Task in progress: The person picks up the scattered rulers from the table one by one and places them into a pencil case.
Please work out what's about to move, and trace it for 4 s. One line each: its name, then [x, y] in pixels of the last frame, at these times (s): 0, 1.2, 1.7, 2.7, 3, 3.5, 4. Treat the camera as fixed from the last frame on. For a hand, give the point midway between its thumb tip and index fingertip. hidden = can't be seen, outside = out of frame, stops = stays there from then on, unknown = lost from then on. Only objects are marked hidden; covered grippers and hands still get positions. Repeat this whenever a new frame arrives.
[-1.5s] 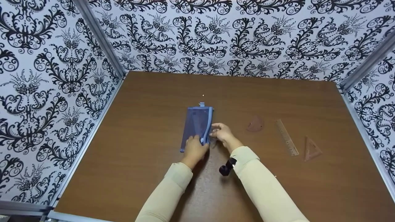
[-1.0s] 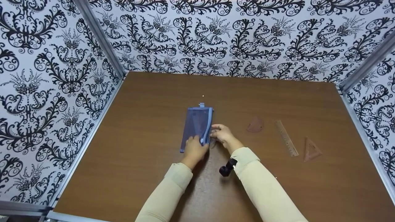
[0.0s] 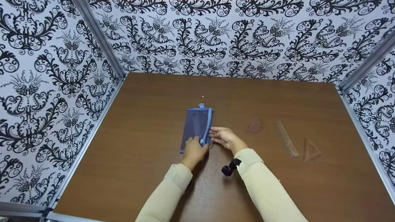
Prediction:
right hand: [213, 134] [210, 136] [210, 136] [218, 131] [220, 130] [222, 126] [223, 123]

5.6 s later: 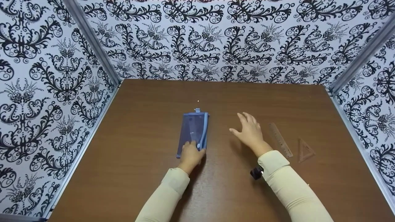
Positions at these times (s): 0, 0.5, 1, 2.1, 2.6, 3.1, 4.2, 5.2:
right hand: [236, 123] [238, 121] [244, 118] [252, 119] [252, 120] [253, 121] [253, 123] [253, 125]

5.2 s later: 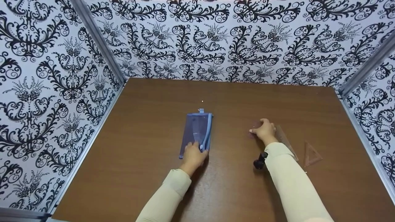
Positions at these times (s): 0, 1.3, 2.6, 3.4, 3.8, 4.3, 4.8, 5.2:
pink transparent protractor: [255, 129] [254, 130] [251, 130] [245, 130] [241, 131] [236, 132] [231, 134] [224, 135]
right hand: [258, 127] [257, 127] [255, 127] [249, 128] [245, 129] [240, 130] [234, 131] [227, 133]

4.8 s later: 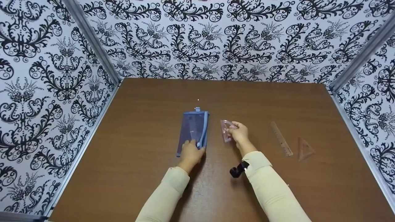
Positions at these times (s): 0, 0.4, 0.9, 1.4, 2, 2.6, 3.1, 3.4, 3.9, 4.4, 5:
pink transparent protractor: [227, 131] [221, 132] [215, 135] [212, 136] [209, 137] [208, 137] [207, 138] [206, 138] [205, 138] hidden hidden
right hand: [230, 129] [223, 130] [218, 133] [214, 133] [210, 134] [208, 134] unknown

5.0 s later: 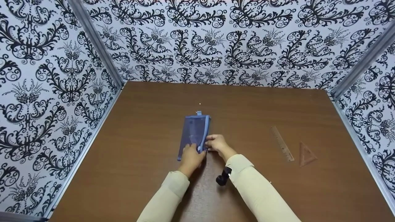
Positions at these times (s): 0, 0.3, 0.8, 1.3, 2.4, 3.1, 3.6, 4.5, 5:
right hand: [207, 143] [207, 141] [207, 141] [209, 141] [218, 135] [220, 133] [225, 134] [237, 133] unknown

